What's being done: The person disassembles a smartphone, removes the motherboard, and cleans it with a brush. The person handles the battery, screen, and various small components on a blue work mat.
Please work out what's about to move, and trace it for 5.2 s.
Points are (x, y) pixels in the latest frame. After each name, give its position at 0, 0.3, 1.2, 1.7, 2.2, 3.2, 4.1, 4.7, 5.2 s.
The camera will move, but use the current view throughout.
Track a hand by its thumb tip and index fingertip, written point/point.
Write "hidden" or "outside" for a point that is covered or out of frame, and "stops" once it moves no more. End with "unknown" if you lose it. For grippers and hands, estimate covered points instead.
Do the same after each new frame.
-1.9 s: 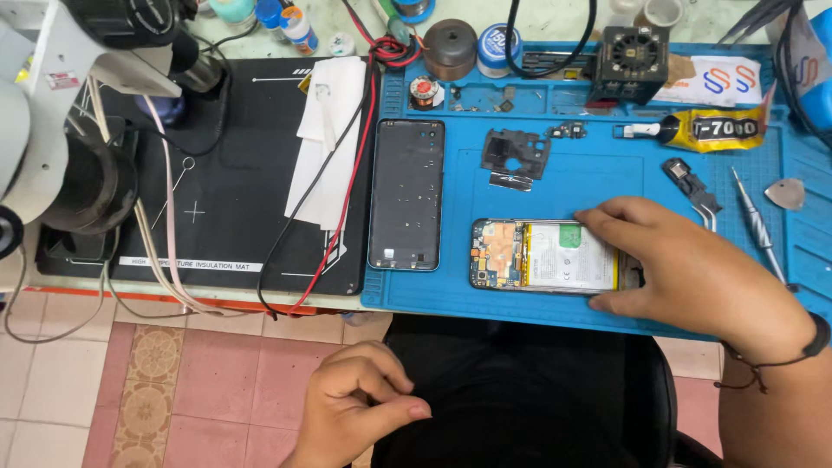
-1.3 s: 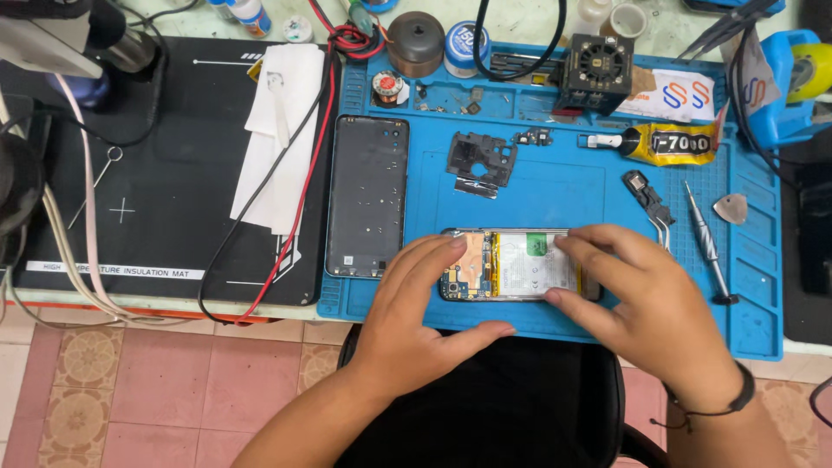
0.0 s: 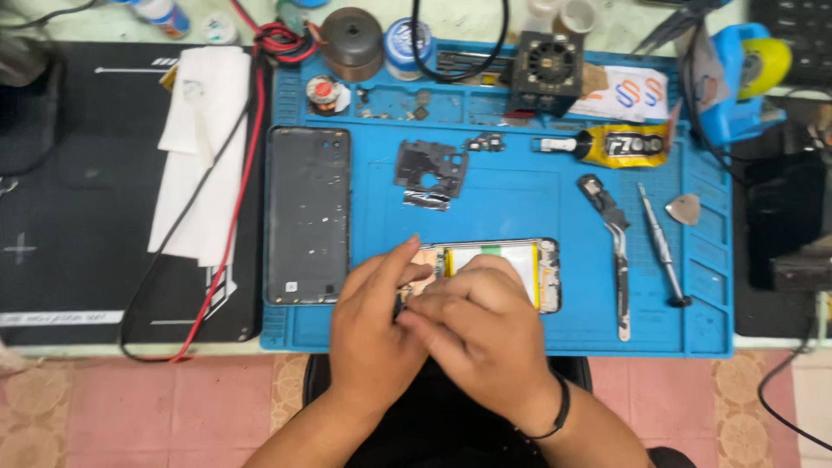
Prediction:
opened smartphone frame with battery: (484, 256) (489, 271) (495, 271) (481, 275) stops
motherboard with copper shielding: (421, 269) (434, 266) (438, 270) (429, 274) stops
green-handled soldering iron: hidden outside (701, 267) (575, 294) (543, 285) (530, 284) outside outside outside
left hand: (431, 293)/(421, 240) (434, 278)/(418, 251) (439, 280)/(436, 252) (437, 278)/(430, 256) (437, 279)/(429, 255) (435, 285)/(430, 262) (411, 300)/(394, 301) (407, 296)/(393, 294) (403, 295)/(391, 294)
right hand: (410, 320)/(421, 302) (682, 283)/(691, 280) unknown

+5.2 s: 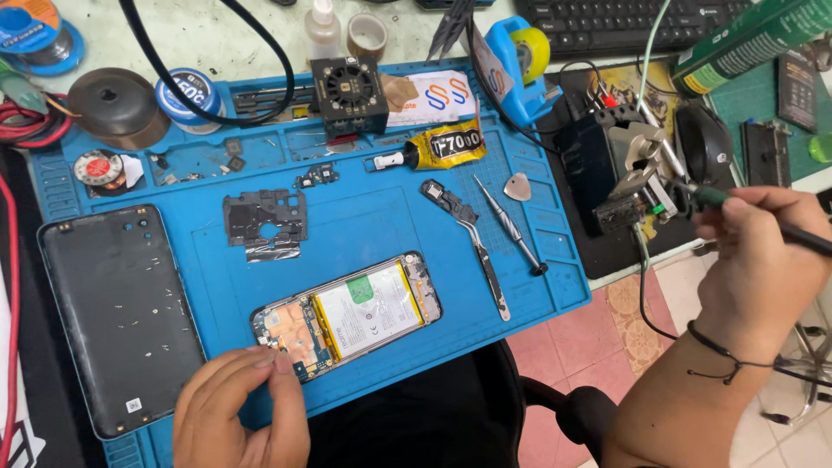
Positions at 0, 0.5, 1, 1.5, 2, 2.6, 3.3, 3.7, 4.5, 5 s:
opened smartphone frame with battery: (348, 316) (348, 316) (348, 316) (348, 316) (338, 334) (345, 296) stops
motherboard with copper shielding: (291, 335) (291, 335) (291, 335) (291, 335) (291, 335) (294, 360) (289, 361) (285, 357) (278, 339) (292, 222)
green-handled soldering iron: (741, 209) (677, 154) hidden hidden hidden hidden hidden hidden hidden hidden
left hand: (284, 357)/(265, 363) (286, 359)/(259, 364) (293, 361)/(264, 371) (304, 364)/(257, 367) (341, 375)/(204, 385) (365, 411)/(174, 405) outside/(185, 388) outside/(200, 376) (267, 456)/(206, 375) (244, 458)/(215, 373)
right hand: (734, 214)/(736, 204) (671, 165)/(681, 152) (530, 272)/(537, 258) (351, 319)/(343, 309) (350, 343)/(329, 312) (347, 378)/(268, 344) (333, 386)/(284, 348) (318, 385)/(270, 350) (299, 304)/(287, 299) (342, 219)/(333, 203)

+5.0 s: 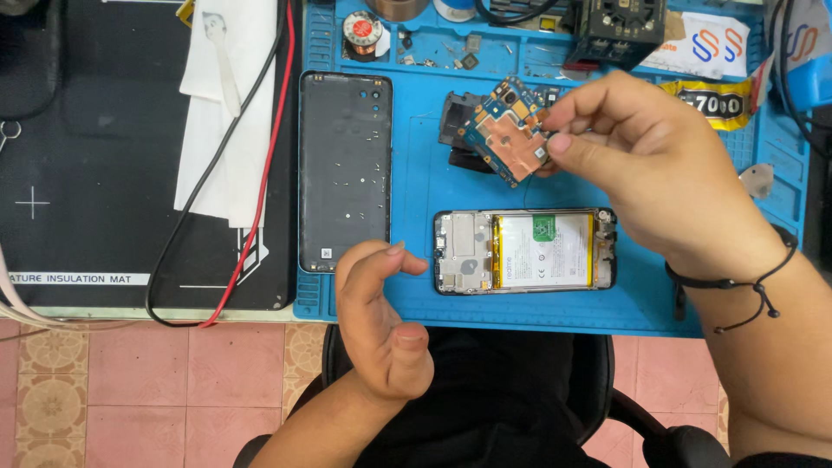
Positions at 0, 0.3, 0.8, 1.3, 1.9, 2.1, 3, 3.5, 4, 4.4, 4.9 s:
motherboard with copper shielding: (510, 131) (523, 148) (501, 256) (505, 261) (510, 262) (511, 261) (508, 260) (509, 259) (481, 244) (453, 229) (452, 229)
left hand: (412, 331)/(396, 250) (451, 299)/(413, 245) (481, 282)/(465, 251) (484, 287)/(484, 276) (483, 288)/(485, 276) (482, 288)/(483, 275) (479, 282)/(474, 249) (480, 282)/(478, 257) (473, 263)/(456, 256) (442, 252)/(429, 252) (440, 253)/(426, 253)
right hand: (554, 146)/(550, 126) (567, 163)/(567, 145) (545, 253)/(543, 237) (558, 258)/(547, 235) (558, 258)/(557, 234) (559, 257)/(559, 233) (565, 255)/(562, 230) (562, 253)/(558, 229) (538, 251)/(532, 209) (508, 242)/(509, 195) (489, 236)/(496, 223)

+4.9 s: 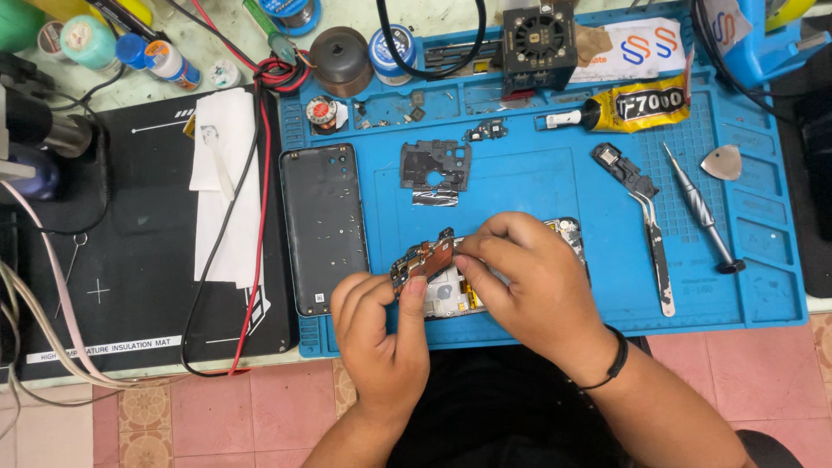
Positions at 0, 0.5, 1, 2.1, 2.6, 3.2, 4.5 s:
motherboard with copper shielding: (425, 260) (428, 261) (430, 264) (467, 277) (489, 279) stops
left hand: (420, 283)/(408, 285) (423, 284)/(411, 288) (423, 284)/(410, 294) (465, 313)/(432, 303) (490, 321)/(433, 270) stops
right hand: (460, 261)/(463, 248) (460, 260)/(465, 248) (468, 260)/(472, 252) (502, 278)/(499, 236) (528, 289)/(518, 239) (526, 291)/(514, 241) (530, 310)/(520, 243)

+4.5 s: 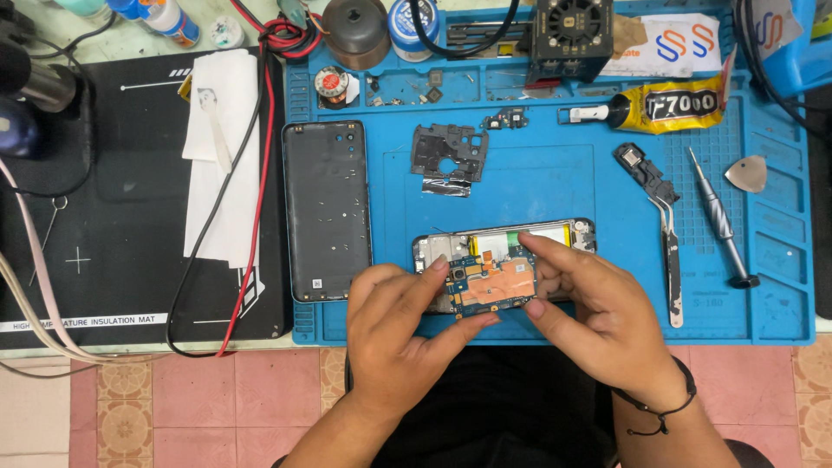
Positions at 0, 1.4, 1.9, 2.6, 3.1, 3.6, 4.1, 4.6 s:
opened smartphone frame with battery: (502, 243) (502, 243) (502, 243) (427, 204) (325, 208) stops
motherboard with copper shielding: (493, 281) (496, 283) (480, 295) (425, 359) (378, 341) (472, 262) (498, 241) (490, 258)
left hand: (491, 321)/(440, 263) (494, 325)/(443, 260) (486, 336)/(425, 271) (445, 400)/(357, 330) (408, 376)/(317, 323) (466, 307)/(432, 233) (484, 262)/(471, 228) (485, 257)/(486, 236)
right hand: (531, 309)/(527, 239) (531, 309)/(530, 239) (550, 306)/(543, 218) (410, 245)/(467, 144) (295, 218)/(360, 124) (515, 253)/(492, 219) (522, 259)/(526, 230) (513, 270)/(519, 252)

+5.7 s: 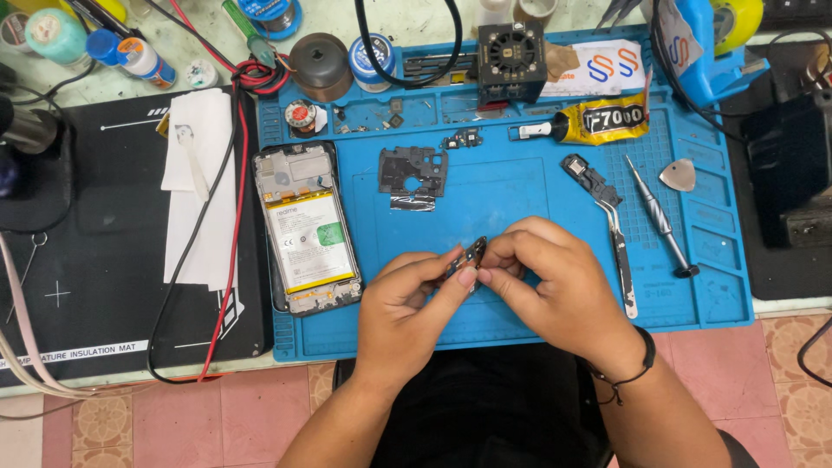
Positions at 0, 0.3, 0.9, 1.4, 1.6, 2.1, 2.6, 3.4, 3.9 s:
motherboard with copper shielding: (465, 263) (467, 261) (461, 267) (457, 265) (449, 264) (451, 266) (444, 267) stops
tiny camera module: hidden hidden (477, 267) (489, 234) (494, 222) (505, 190) stops
left hand: (468, 279)/(468, 255) (465, 275)/(466, 256) (456, 270)/(458, 254) (447, 262)/(447, 253) (438, 263)/(436, 253) (438, 266)/(439, 253) (433, 267)/(433, 251) stops
right hand: (482, 277)/(489, 263) (485, 276)/(492, 265) (483, 284)/(489, 259) (502, 266)/(512, 255) (546, 236)/(555, 226) (522, 205)/(523, 191) (487, 258)/(487, 249) (477, 239)/(467, 217) (432, 135)/(420, 116)

